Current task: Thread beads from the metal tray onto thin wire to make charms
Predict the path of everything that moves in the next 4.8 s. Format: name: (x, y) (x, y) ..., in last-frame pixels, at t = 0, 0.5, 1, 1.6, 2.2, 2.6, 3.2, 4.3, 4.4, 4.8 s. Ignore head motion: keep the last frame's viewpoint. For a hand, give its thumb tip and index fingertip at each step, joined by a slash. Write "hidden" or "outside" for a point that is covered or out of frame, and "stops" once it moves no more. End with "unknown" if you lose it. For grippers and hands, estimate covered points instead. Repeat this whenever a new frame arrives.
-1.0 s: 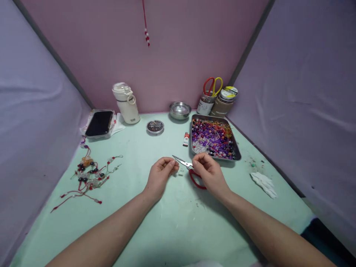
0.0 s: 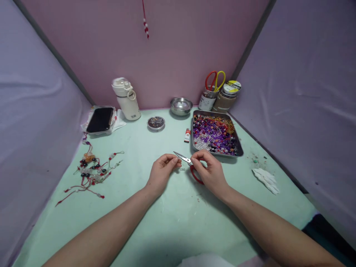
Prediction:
left hand: (178, 158)/(179, 159) (179, 158)/(180, 160) (179, 158)/(179, 160) (180, 159)/(181, 161) (183, 161)/(183, 163) (184, 163)/(184, 164) (182, 162)/(185, 162) (181, 158)/(180, 160) (182, 160)/(181, 159) (182, 164)/(182, 159)
right hand: (193, 158)/(193, 162) (193, 158)/(193, 162) (194, 158)/(193, 162) (192, 159)/(192, 163) (191, 161)/(190, 164) (187, 163)/(186, 165) (192, 161)/(185, 159) (191, 161)/(190, 164) stops

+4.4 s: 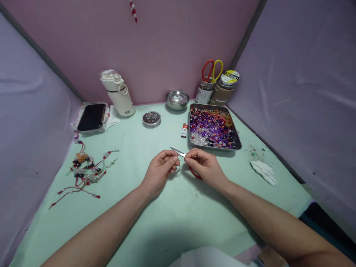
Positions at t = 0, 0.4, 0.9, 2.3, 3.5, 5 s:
left hand: (179, 156)/(177, 156) (179, 161)/(178, 155) (181, 165)/(180, 160) (181, 159)/(183, 162) (180, 160)/(184, 162) (180, 157)/(182, 159)
right hand: (187, 159)/(185, 161) (185, 158)/(184, 160) (184, 159)/(184, 163) (179, 163)/(182, 167) (180, 166)/(181, 169) (186, 160)/(182, 157)

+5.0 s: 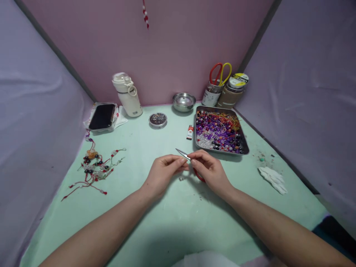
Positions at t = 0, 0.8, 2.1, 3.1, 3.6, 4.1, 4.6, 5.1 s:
left hand: (186, 158)/(187, 161) (189, 163)/(189, 166) (181, 161)/(182, 166) (182, 159)/(183, 163) stops
right hand: (191, 161)/(188, 158) (191, 158)/(191, 163) (207, 138)/(205, 141) (197, 138)/(195, 139) (182, 148)/(182, 146) (182, 146)/(182, 146) (182, 148)/(181, 148) (181, 149)/(180, 148)

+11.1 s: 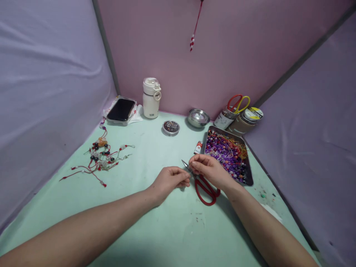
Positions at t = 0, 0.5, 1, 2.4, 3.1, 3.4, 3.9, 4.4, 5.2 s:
right hand: (192, 162)/(190, 164) (191, 163)/(190, 166) (189, 167)/(188, 169) (221, 156)/(219, 159) (218, 156)/(218, 160) (218, 156)/(217, 160) (218, 154)/(214, 155) (195, 166)/(194, 165) (197, 165)/(196, 164)

